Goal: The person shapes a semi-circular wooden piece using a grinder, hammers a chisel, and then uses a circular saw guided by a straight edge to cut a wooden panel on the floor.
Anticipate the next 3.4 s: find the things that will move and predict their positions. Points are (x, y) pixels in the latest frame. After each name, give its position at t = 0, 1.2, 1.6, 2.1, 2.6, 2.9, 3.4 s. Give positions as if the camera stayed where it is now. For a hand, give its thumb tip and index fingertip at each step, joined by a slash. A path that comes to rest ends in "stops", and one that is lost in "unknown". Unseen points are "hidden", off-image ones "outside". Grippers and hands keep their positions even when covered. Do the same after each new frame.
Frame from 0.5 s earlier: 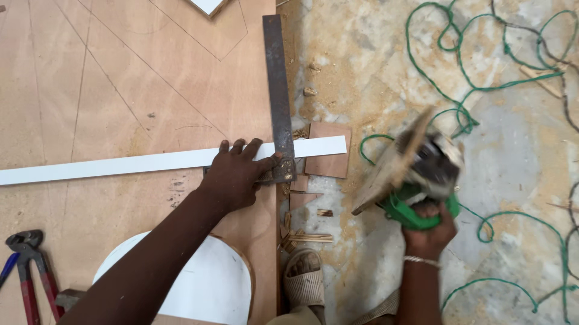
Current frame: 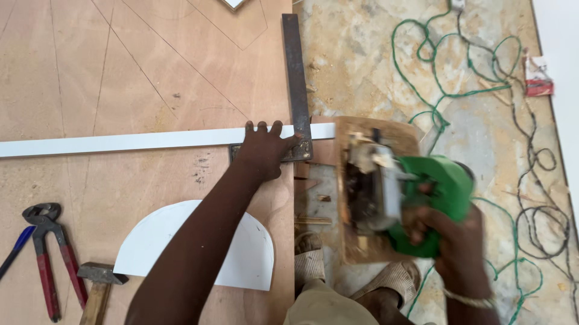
green circular saw with wooden base plate: (396, 191) (370, 167) (369, 161) (364, 161) (361, 156) (360, 153) (363, 160)
left hand: (273, 167)/(298, 138) (280, 163)/(300, 140) stops
right hand: (425, 213)/(423, 193) (387, 183)/(385, 166) (388, 181)/(385, 164) (383, 182)/(381, 168) (380, 173)/(377, 155) (380, 170)/(376, 154) (384, 178)/(381, 163)

